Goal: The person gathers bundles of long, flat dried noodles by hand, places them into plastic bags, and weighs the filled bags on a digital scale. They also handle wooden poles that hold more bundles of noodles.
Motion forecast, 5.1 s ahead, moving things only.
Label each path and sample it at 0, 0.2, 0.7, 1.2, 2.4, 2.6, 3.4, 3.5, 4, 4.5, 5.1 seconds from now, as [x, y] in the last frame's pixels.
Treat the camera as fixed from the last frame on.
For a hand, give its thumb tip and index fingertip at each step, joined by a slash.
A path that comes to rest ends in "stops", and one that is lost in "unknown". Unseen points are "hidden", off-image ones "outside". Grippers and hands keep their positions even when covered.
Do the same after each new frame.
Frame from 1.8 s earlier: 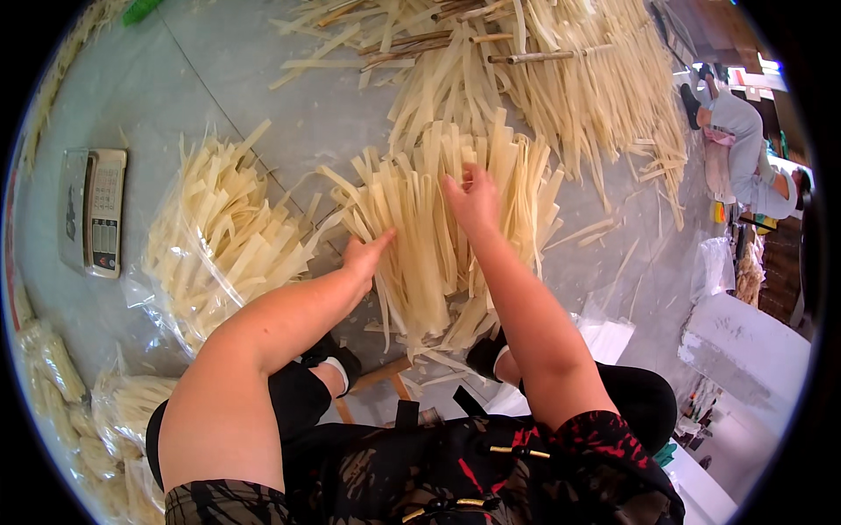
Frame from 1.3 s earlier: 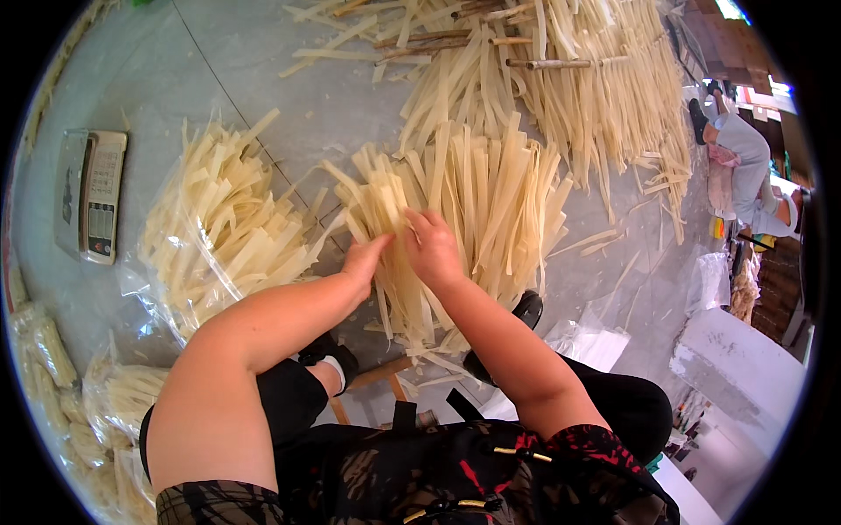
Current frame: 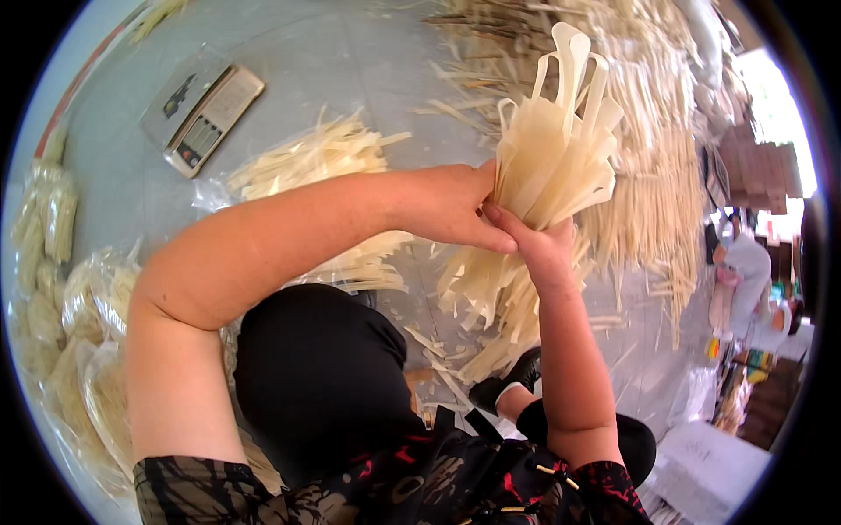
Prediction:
clear plastic bag of noodles: [305, 177] [305, 177] [294, 227] [279, 210] [304, 219] stops
large bundle of flat noodles: [532, 203] [472, 182] [404, 178] [374, 202] hidden hidden hidden hidden hidden hidden hidden
left hand: [510, 251]/[496, 198] [450, 237]/[444, 203] [315, 207]/[310, 195] [293, 203]/[294, 185] [232, 199]/[222, 200] [298, 183]/[288, 159] [304, 199]/[306, 184] stops
right hand: [490, 210]/[501, 183] [445, 212]/[452, 180] [394, 195]/[400, 149] [344, 211]/[325, 188] [390, 181]/[394, 185] [410, 190]/[412, 175] [496, 321]/[486, 317] [505, 325]/[493, 321] [527, 257]/[514, 243] [449, 246]/[454, 231] [493, 269]/[548, 261]

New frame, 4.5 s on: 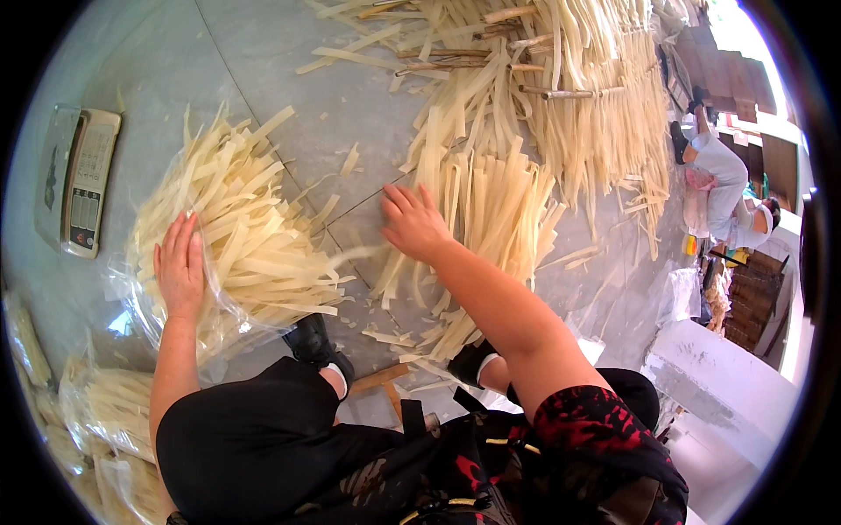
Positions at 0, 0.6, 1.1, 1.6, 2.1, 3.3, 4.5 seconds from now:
clear plastic bag of noodles: [217, 243] [217, 243] [217, 243] [217, 243] [217, 243] [217, 243] [185, 276]
bundle of flat noodles: hidden hidden [453, 255] [424, 252] [453, 248] [401, 254] [288, 217]
left hand: [195, 240]/[193, 217] [196, 241]/[193, 218] [191, 245]/[189, 223] [196, 239]/[192, 217] [219, 250]/[201, 226] [228, 268]/[193, 228] [183, 285]/[171, 250]
right hand: [387, 225]/[388, 204] [446, 233]/[510, 209] [457, 258]/[489, 214] [398, 264]/[457, 218] [435, 261]/[480, 214] [404, 271]/[406, 215] [284, 238]/[215, 216]

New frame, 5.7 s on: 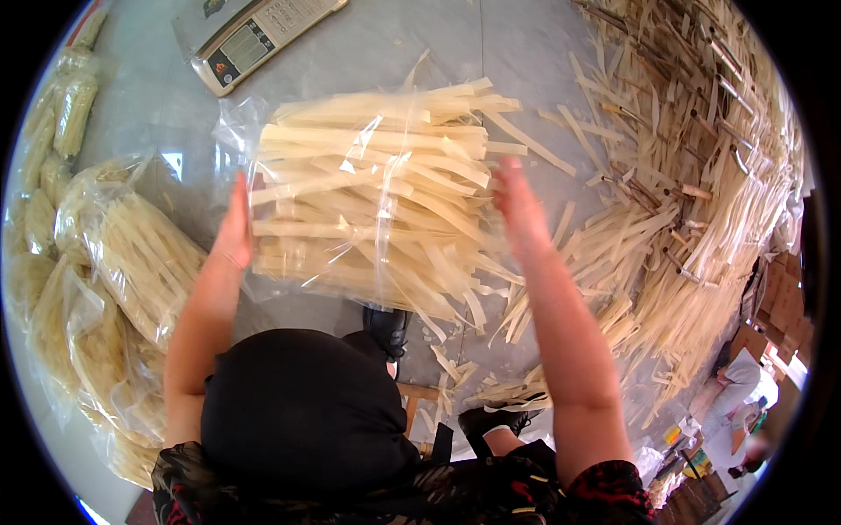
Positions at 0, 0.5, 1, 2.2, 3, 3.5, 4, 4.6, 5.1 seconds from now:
bundle of flat noodles: [611, 328] [611, 328] [611, 328] [611, 328] [611, 328] [590, 356] [592, 351] [583, 353] [584, 373]
left hand: [231, 178]/[258, 180] [226, 114]/[251, 111] [354, 149]/[346, 120] [409, 224]/[418, 161] [416, 249]/[438, 201] [419, 266]/[442, 236] [419, 261]/[438, 245] [403, 253]/[420, 240] [382, 236]/[377, 193]
right hand: [515, 166]/[495, 170] [466, 82]/[460, 81] [513, 182]/[510, 167] [482, 222]/[500, 195] [522, 306]/[536, 302] [563, 322]/[603, 333] [562, 288]/[602, 316] [557, 326]/[597, 339] [561, 353]/[581, 336]

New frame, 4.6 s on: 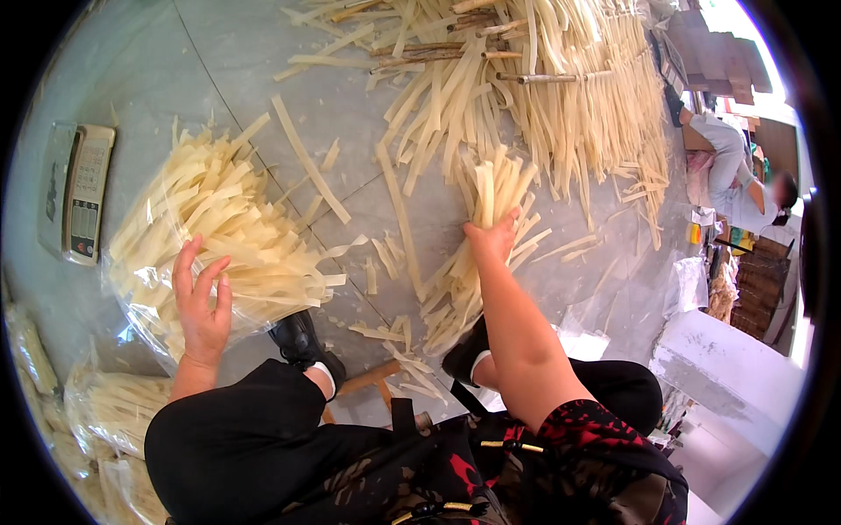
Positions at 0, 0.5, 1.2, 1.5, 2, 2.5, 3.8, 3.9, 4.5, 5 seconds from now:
clear plastic bag of noodles: [204, 243] [204, 243] [170, 271] [168, 275] [165, 278] [205, 258] stops
bundle of flat noodles: [484, 236] [478, 251] [244, 246] [195, 245] [169, 290] hidden hidden hidden hidden hidden
thin bundle of flat noodles: hidden hidden hidden hidden hidden hidden [480, 247] [497, 250] [440, 238] [420, 256]
left hand: [221, 280]/[224, 261] [220, 276]/[191, 251] [190, 313]/[182, 302] [195, 307]/[184, 298] [197, 299]/[192, 295] [228, 273]/[206, 238] [280, 231]/[297, 194] [368, 226]/[372, 194] [447, 215]/[421, 206] [446, 237]/[430, 227]
right hand: [467, 227]/[520, 208] [473, 250]/[486, 219] [299, 235]/[233, 211] [243, 235]/[196, 216] [230, 308]/[198, 284] [260, 138]/[273, 139] [461, 237]/[468, 232] [488, 239]/[486, 237] [442, 228]/[452, 220] [403, 276]/[416, 234]

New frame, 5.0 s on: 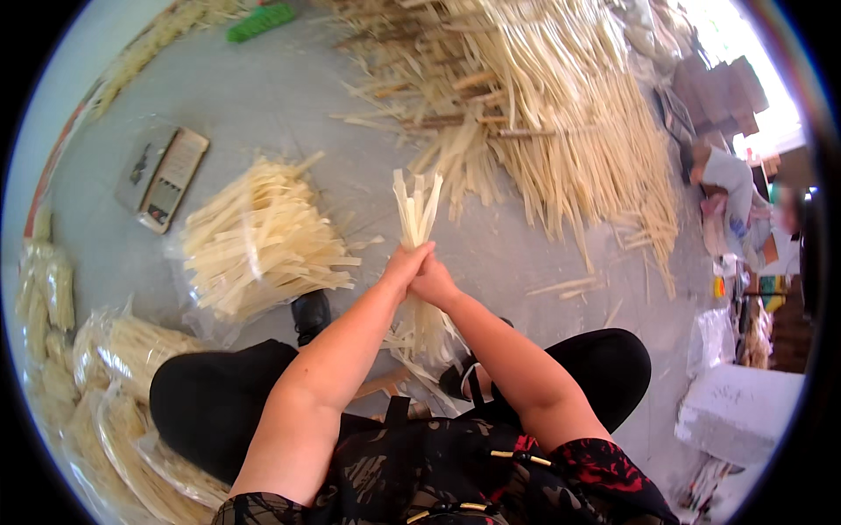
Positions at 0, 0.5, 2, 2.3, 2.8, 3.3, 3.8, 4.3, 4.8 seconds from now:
clear plastic bag of noodles: [256, 243] [256, 243] [256, 243] [256, 243] [256, 243] [236, 246] [233, 243] [241, 249] [260, 238]
thin bundle of flat noodles: [418, 262] [426, 285] [387, 268] [388, 233] [397, 168] [294, 216] [287, 225] [266, 226] hidden
left hand: [436, 243]/[429, 244] [468, 235]/[467, 230] [376, 156]/[379, 167] [390, 171]/[397, 167] [260, 182]/[257, 187] [218, 240]/[224, 234] [218, 233]/[221, 230] [238, 243]/[235, 243] [190, 243]/[189, 241]
right hand: [402, 274]/[418, 249] [560, 97]/[551, 80] [508, 230]/[484, 230] [396, 259]/[408, 183] [387, 191]/[390, 168] [294, 224]/[272, 196] [312, 220]/[272, 209] [265, 234]/[240, 197] [312, 147]/[334, 141]

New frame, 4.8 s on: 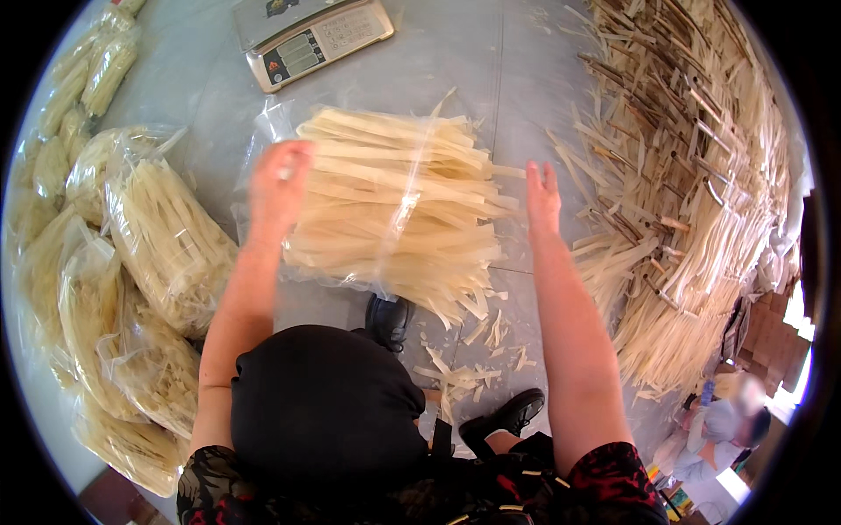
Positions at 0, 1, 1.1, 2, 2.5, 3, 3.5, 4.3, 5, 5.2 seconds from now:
wooden pole draped with noodles: [694, 316] [694, 316] [694, 316] [692, 319] [703, 328] [698, 327] [697, 366] [599, 389] [604, 363] [620, 380]
left hand: [313, 159]/[311, 151] [340, 281]/[346, 261] [350, 284]/[356, 263] [431, 318]/[434, 299] [420, 419]/[418, 398] [603, 337]/[598, 322] [552, 290]/[557, 276] [550, 270]/[594, 272] [593, 178]/[592, 162] [594, 150]/[594, 157]
right hand: [524, 162]/[536, 165] [618, 358]/[619, 343] [621, 352]/[622, 339] [655, 290]/[653, 293] [659, 289]/[657, 289] [572, 350]/[566, 340] [657, 404]/[655, 399] [636, 463]/[636, 457] [620, 464]/[618, 455] [630, 465]/[628, 448]

